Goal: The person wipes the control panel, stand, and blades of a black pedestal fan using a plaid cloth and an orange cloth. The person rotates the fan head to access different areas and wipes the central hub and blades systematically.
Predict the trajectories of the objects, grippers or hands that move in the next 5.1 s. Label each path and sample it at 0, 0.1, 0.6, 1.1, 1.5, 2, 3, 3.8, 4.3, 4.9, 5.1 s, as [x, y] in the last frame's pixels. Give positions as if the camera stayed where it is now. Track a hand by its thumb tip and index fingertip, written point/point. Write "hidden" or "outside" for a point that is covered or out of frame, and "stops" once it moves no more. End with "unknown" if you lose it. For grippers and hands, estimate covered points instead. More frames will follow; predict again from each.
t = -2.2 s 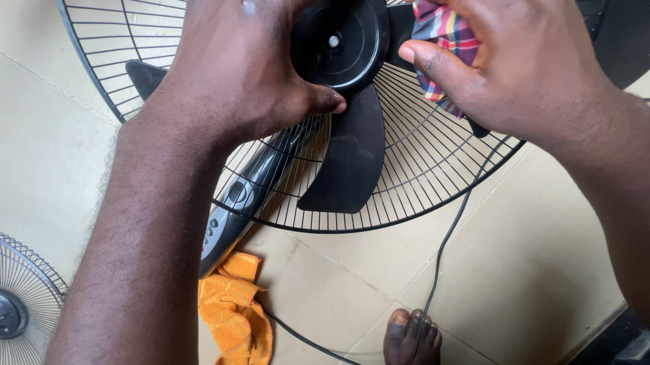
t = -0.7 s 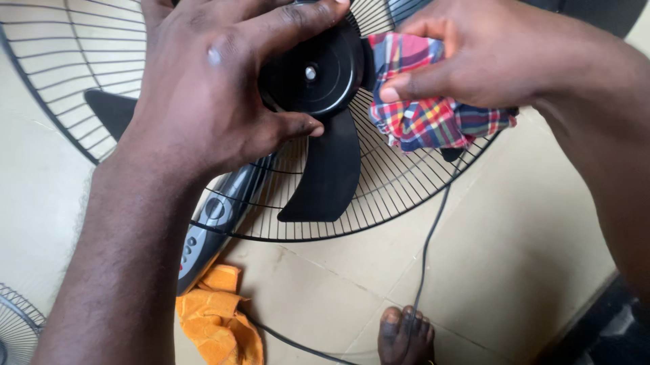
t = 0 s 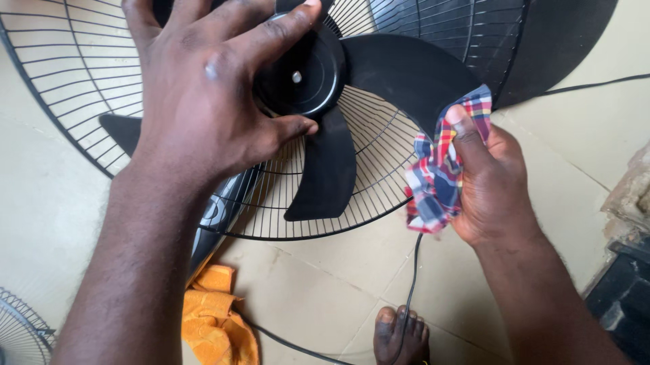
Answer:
black fan head with blades and control panel: [298, 77] [294, 74] [296, 80] [272, 69] [254, 77] [255, 74] [262, 70] [261, 63] [271, 70] [251, 63] [264, 61]
red and blue plaid cloth: [443, 165] [428, 157] [457, 176] [419, 14] [331, 84] [374, 122] [365, 128] [399, 196] [417, 222] [438, 76] [421, 82]
left hand: [317, 133]/[305, 6] [314, 128]/[301, 3] [303, 119]/outside [267, 93]/outside [297, 112]/outside [298, 112]/outside [283, 105]/outside [294, 100]/outside [304, 111]/outside [301, 106]/outside [300, 93]/outside
right hand: [453, 113]/[441, 121] [443, 127]/[439, 122] [492, 131]/[481, 153] [420, 44]/[431, 24] [301, 106]/[319, 108] [338, 125]/[349, 132] [339, 120]/[339, 123] [393, 148]/[378, 174] [423, 176]/[408, 203] [316, 116]/[322, 18] [342, 161]/[338, 81]

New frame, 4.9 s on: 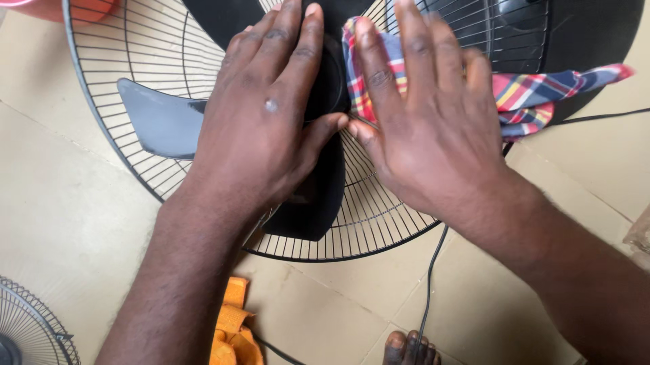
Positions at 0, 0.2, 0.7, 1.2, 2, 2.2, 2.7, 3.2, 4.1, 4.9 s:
black fan head with blades and control panel: [300, 76] [311, 75] [306, 62] [305, 64] [300, 60] [304, 61] [259, 46] [300, 101] outside [243, 18]
red and blue plaid cloth: [477, 93] [459, 97] [482, 94] outside [477, 67] [470, 48] [518, 52] [560, 45] outside [260, 149]
left hand: [341, 117]/[311, 7] [343, 106]/outside [334, 84]/[276, 0] [333, 85]/[272, 1] [340, 88]/outside [346, 84]/outside [259, 14]/[200, 11] [238, 271]/[204, 230] [385, 247]/[344, 204] [329, 270]/[302, 231]
right hand: [354, 128]/[367, 37] [377, 172]/[377, 95] [444, 161]/[432, 108] [453, 8]/outside outside outside [521, 36]/[544, 12] [547, 68]/[554, 52] outside [73, 328]/[49, 289]

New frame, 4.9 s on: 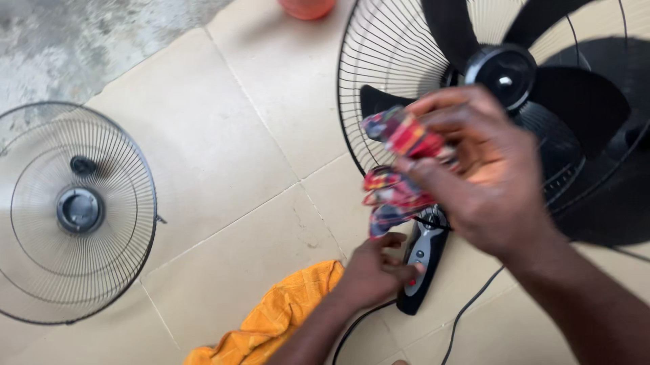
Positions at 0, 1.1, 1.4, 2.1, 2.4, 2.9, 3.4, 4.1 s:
black fan head with blades and control panel: [503, 81] [464, 69] [464, 69] [561, 85] [543, 80] [517, 71] [534, 62] [546, 65]
red and blue plaid cloth: [404, 162] [277, 74] stops
orange cloth: [272, 319] [280, 308] [278, 319] [600, 214] [551, 172] [530, 174] [531, 164] [515, 174]
left hand: [415, 269]/[396, 236] [270, 331]/[263, 308] [276, 305]/[263, 304] [528, 124]/[552, 67] [508, 120]/[574, 18] [499, 111]/[534, 20] [527, 98]/[540, 18] [534, 103]/[550, 24]
right hand: [411, 159]/[409, 136] [248, 98]/[247, 75] [309, 301]/[303, 269] outside/[610, 179] [586, 160]/[558, 145] [511, 138]/[502, 140] [522, 115]/[502, 118] [526, 128]/[515, 134]

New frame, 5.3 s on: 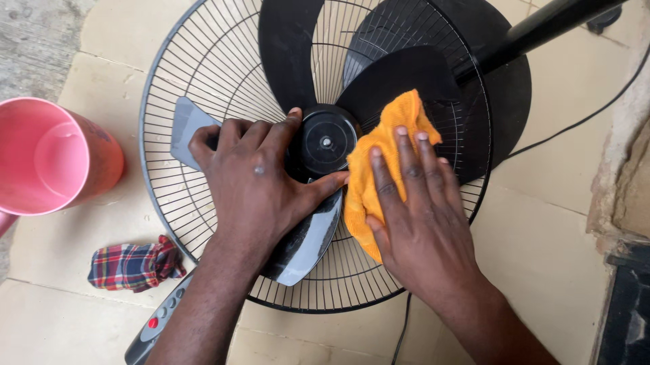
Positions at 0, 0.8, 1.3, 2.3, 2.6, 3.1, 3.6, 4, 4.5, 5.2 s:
black fan head with blades and control panel: [325, 142] [325, 142] [320, 137] [320, 149] [321, 146] [315, 145] [313, 173] [322, 199] [324, 200] [351, 196]
orange cloth: [389, 172] [396, 202] [404, 240] [379, 191] [397, 226] [409, 265] [436, 280] [486, 311] [419, 98] [423, 210]
left hand: [348, 180]/[291, 115] [349, 178]/[283, 114] [344, 171]/[278, 110] [336, 185]/[286, 118] [339, 184]/[284, 111] [338, 184]/[275, 116] [333, 209]/[269, 161] [342, 229]/[286, 187] [346, 231]/[304, 162] [357, 229]/[335, 152]
right hand: [370, 217]/[376, 146] [389, 214]/[411, 136] [418, 259]/[427, 205] [356, 189]/[354, 178] [382, 218]/[380, 204] [416, 273]/[417, 232] [431, 269]/[433, 254] [490, 307]/[491, 286] [403, 204]/[397, 112] [410, 203]/[419, 194]

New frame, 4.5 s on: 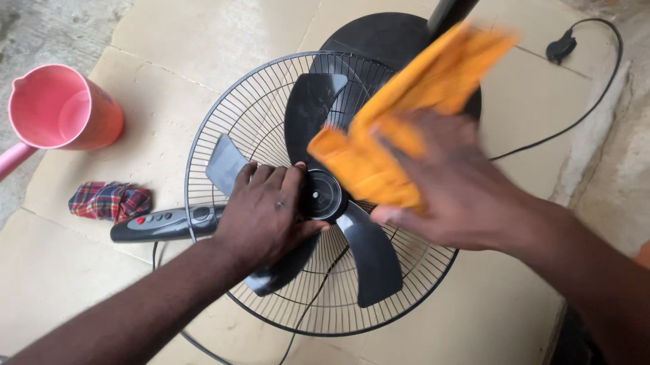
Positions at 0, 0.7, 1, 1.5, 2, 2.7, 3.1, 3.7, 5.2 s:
black fan head with blades and control panel: [316, 195] [335, 193] [333, 198] [317, 188] [320, 178] [318, 180] [319, 178] [323, 177] [321, 183]
orange cloth: [401, 117] [403, 213] [427, 226] [374, 207] [386, 178] [407, 194] [399, 185] [394, 175] [576, 125]
left hand: [329, 226]/[299, 160] [337, 226]/[327, 154] [333, 227]/[324, 158] [342, 216]/[311, 152] [351, 205]/[312, 143] [349, 209]/[313, 146] [349, 208]/[311, 146] [353, 205]/[314, 143] [349, 213]/[315, 147]
right hand: [379, 209]/[379, 129] [391, 206]/[402, 198] [419, 216]/[436, 217] [374, 192]/[372, 176] [373, 190]/[372, 162] [371, 228]/[367, 211] [364, 186]/[361, 161] [369, 202]/[386, 134] outside

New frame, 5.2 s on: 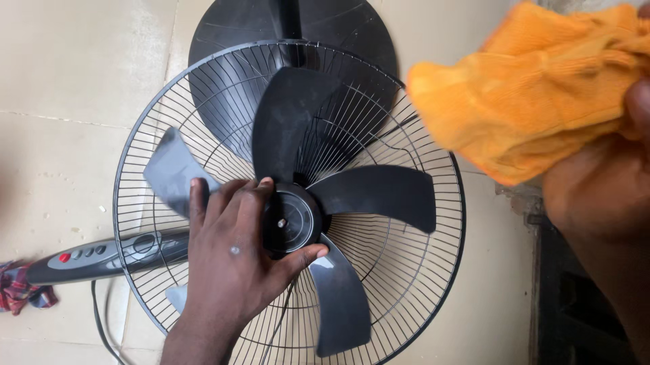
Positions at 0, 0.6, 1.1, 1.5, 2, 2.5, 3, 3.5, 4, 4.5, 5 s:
black fan head with blades and control panel: [282, 222] [288, 208] [287, 203] [284, 200] [289, 201] [299, 203] [291, 197] stops
orange cloth: [528, 91] [416, 200] [418, 206] [418, 284] [418, 260] [401, 122] [373, 203] [405, 225] [364, 174] [376, 185] [383, 176]
left hand: [325, 247]/[261, 182] [321, 240]/[278, 163] [322, 233]/[271, 160] [319, 225]/[264, 158] [322, 228]/[270, 159] [300, 246]/[304, 176] [308, 236]/[308, 199] [306, 235]/[298, 178] stops
right hand: [628, 105]/[609, 53] [400, 267]/[378, 187] [405, 280]/[409, 242] [436, 321]/[424, 300] [427, 314]/[416, 295] [417, 152]/[400, 140] [363, 213]/[376, 191] [392, 236]/[395, 193] [353, 213]/[346, 185] [374, 235]/[356, 217] [360, 219]/[341, 198]

